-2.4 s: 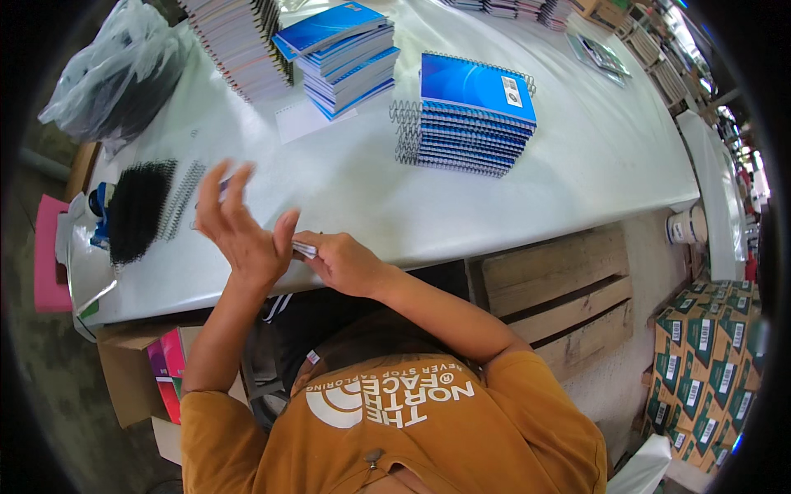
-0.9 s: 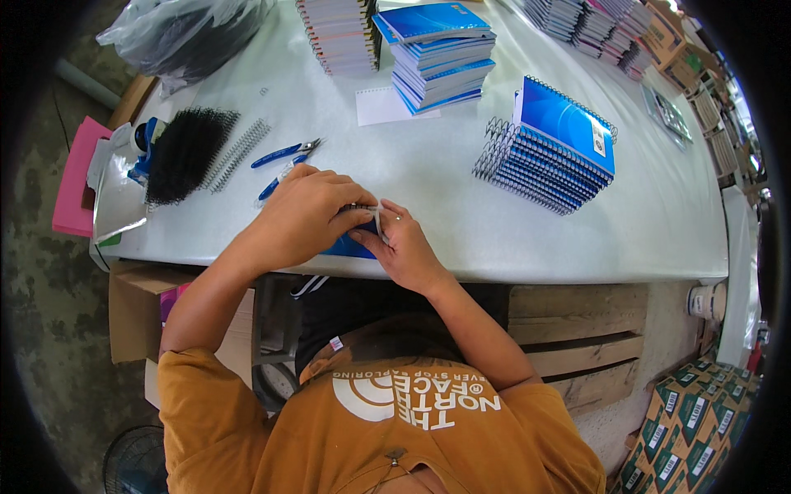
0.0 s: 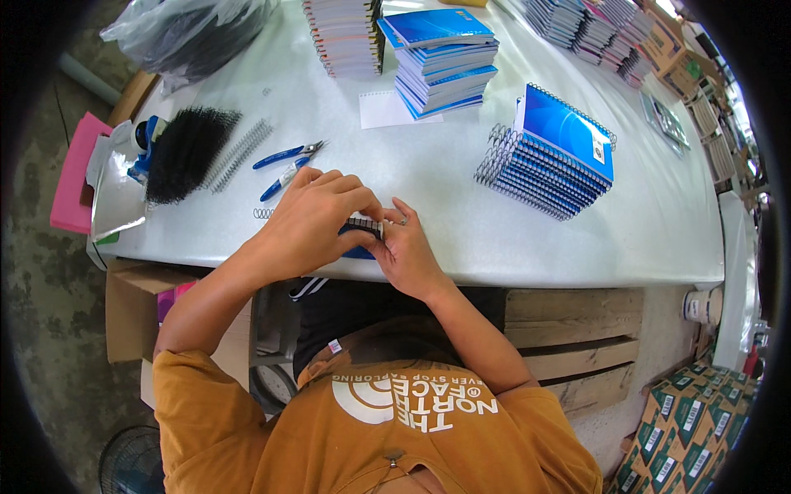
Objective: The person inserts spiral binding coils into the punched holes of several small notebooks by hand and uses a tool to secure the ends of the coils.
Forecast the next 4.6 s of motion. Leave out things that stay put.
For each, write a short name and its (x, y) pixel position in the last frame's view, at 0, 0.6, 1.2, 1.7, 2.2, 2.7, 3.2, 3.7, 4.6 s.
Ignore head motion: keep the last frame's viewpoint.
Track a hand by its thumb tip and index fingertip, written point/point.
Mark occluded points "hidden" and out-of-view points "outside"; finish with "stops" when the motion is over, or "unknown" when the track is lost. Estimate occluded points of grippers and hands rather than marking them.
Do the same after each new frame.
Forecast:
small blue notebook: (357, 241) (388, 220) (566, 129) (572, 132) stops
small blue notebook: (436, 26) (436, 26) (436, 26) (424, 23) (351, 169) (369, 181) (377, 172) (378, 166) (377, 176)
black spiral coil: (352, 222) (391, 190) (560, 153) stops
black spiral coil: hidden hidden hidden hidden hidden hidden (225, 138) (304, 159) (306, 164)
left hand: (366, 236)/(372, 218) (394, 210)/(395, 162) (508, 103)/(506, 115) (408, 45)/(409, 29) (318, 169)/(314, 134) (228, 144)/(214, 140) (234, 131)/(224, 129) (306, 161)/(312, 172) (318, 188)/(320, 156)
right hand: (361, 242)/(357, 222) (409, 220)/(417, 189) (602, 168)/(610, 150) (511, 211)/(533, 179) (374, 188)/(367, 171) (376, 186)/(367, 171) (385, 178)/(374, 160) (386, 172)/(377, 152) (385, 181)/(373, 164)

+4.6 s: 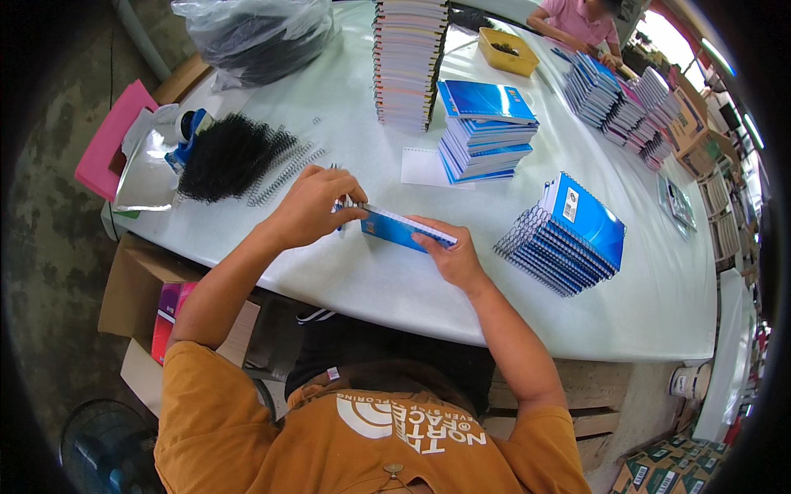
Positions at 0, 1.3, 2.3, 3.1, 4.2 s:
small blue notebook: (407, 230) (398, 300) (318, 266) (379, 259) (399, 257)
black spiral coil: (345, 204) hidden hidden (361, 240) (390, 230)
left hand: (352, 230)/(359, 200) (406, 306)/(336, 206) (400, 97)/(409, 59) (369, 338)/(371, 288) (415, 261)/(425, 243)
right hand: (415, 237)/(407, 219) (386, 298)/(383, 270) (304, 294)/(313, 286) (387, 281)/(383, 253) (398, 264)/(403, 246)

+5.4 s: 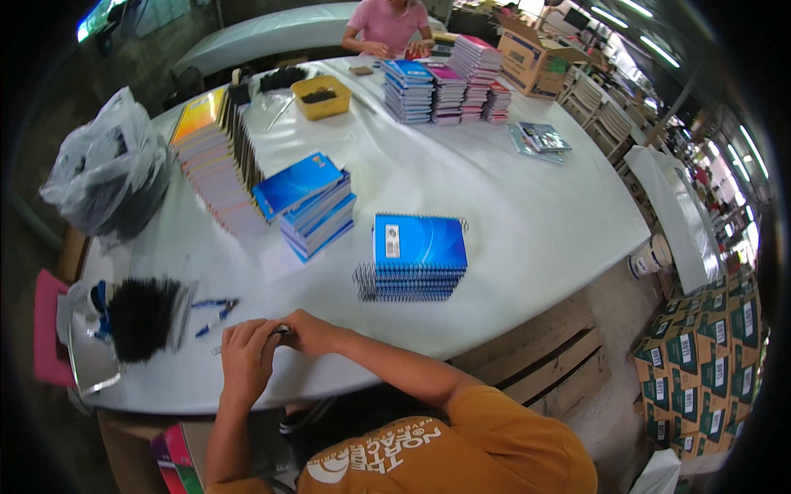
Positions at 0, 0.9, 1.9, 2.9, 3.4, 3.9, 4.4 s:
small blue notebook: (277, 332) (304, 357) (422, 240) stops
small blue notebook: (297, 185) (297, 185) (297, 185) (315, 258) (303, 332) (300, 338) (305, 325)
black spiral coil: (253, 340) (273, 371) (419, 213) stops
left hand: (278, 342)/(274, 329) (302, 361)/(300, 352) (421, 272)/(414, 238) (298, 319)/(295, 318) (285, 359)/(279, 338) (183, 317)/(174, 313) (235, 334)/(240, 336)
right hand: (276, 342)/(264, 334) (296, 363)/(289, 359) (494, 246)/(488, 223) (305, 334)/(313, 291) (313, 336)/(303, 317) (307, 344)/(296, 333) (309, 332)/(297, 320)

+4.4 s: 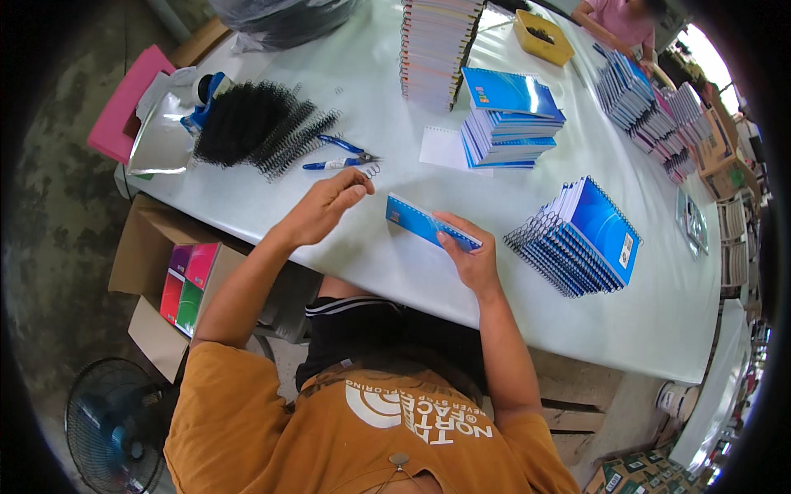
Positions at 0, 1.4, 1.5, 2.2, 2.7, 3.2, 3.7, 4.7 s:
small blue notebook: (430, 225) (414, 264) (412, 269) (408, 260) (384, 242) (416, 260) (483, 281) (606, 231)
black spiral coil: (365, 174) (354, 205) (366, 229) (376, 222) (384, 228) (394, 237) (483, 256) (594, 253)
left hand: (365, 187)/(365, 192) (395, 286)/(378, 221) (394, 271)/(367, 206) (398, 355)/(421, 300) (428, 313)/(443, 266) (434, 274)/(445, 261) (491, 274)/(521, 245) (487, 112)/(491, 86)
right hand: (439, 235)/(437, 215) (420, 266)/(415, 244) (418, 269)/(411, 247) (423, 277)/(415, 251) (410, 275)/(406, 251) (413, 264)/(410, 249) (489, 277)/(503, 252) (594, 327)/(633, 304)

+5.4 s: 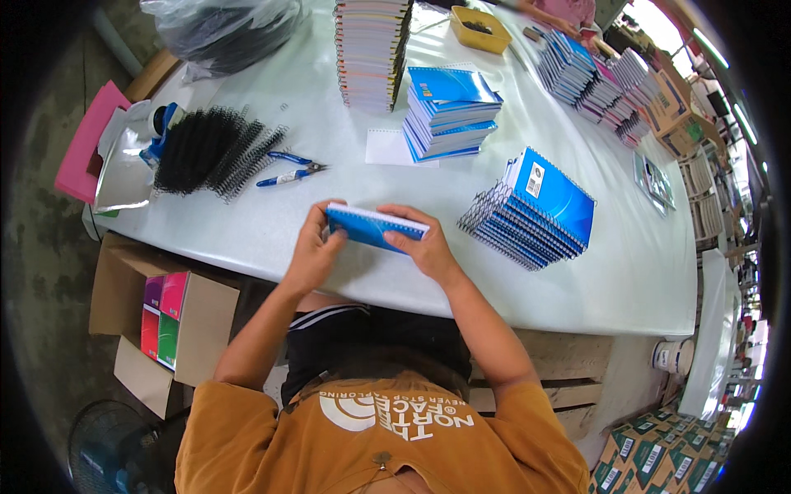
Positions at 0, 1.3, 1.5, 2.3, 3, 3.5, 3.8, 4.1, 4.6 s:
small blue notebook: (376, 228) (390, 219) (389, 221) (376, 238) (366, 281) (356, 249) (348, 245) (373, 247) (382, 253)
black spiral coil: hidden (327, 203) (331, 204) (323, 207) (328, 258) (346, 238) (346, 229) (350, 230) (356, 241)
left hand: (341, 236)/(340, 204) (321, 200)/(321, 210) (329, 202)/(322, 211) (364, 302)/(342, 237) (365, 307)/(328, 251) (385, 341)/(379, 278) (392, 281)/(403, 248) (388, 259)/(400, 243) (390, 268)/(403, 241)
right hand: (385, 235)/(378, 213) (398, 227)/(394, 209) (397, 228)/(393, 209) (388, 247)/(381, 227) (378, 282)/(362, 260) (370, 270)/(367, 241) (377, 269)/(373, 254) (374, 258)/(370, 242) (380, 262)/(376, 238)

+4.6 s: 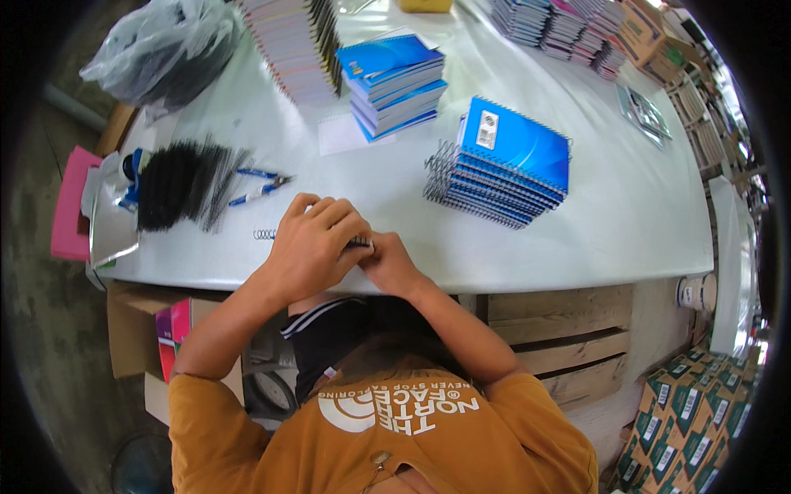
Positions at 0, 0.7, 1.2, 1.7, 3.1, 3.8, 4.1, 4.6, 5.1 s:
small blue notebook: (350, 243) (524, 145) stops
small blue notebook: (386, 57) (386, 57) (396, 53) (355, 236) (343, 206) (344, 211) (339, 223) (355, 264) (331, 263)
black spiral coil: (315, 238) (533, 121) stops
black spiral coil: hidden hidden hidden hidden (279, 211) (266, 212) (279, 217) (274, 247) (291, 250)
left hand: (357, 257)/(362, 228) (509, 139)/(503, 113) (397, 63)/(386, 40) (310, 261)/(329, 245) (274, 208)/(278, 225) (286, 217)/(283, 199) (319, 234)/(271, 178) (340, 287)/(272, 231) (367, 352)/(354, 285)
right hand: (353, 252)/(345, 228) (584, 181)/(579, 155) (569, 212)/(609, 194) (380, 195)/(352, 201) (347, 209)/(339, 190) (348, 217)/(337, 203) (344, 226)/(334, 213) (356, 262)/(331, 251) (344, 270)/(327, 233)

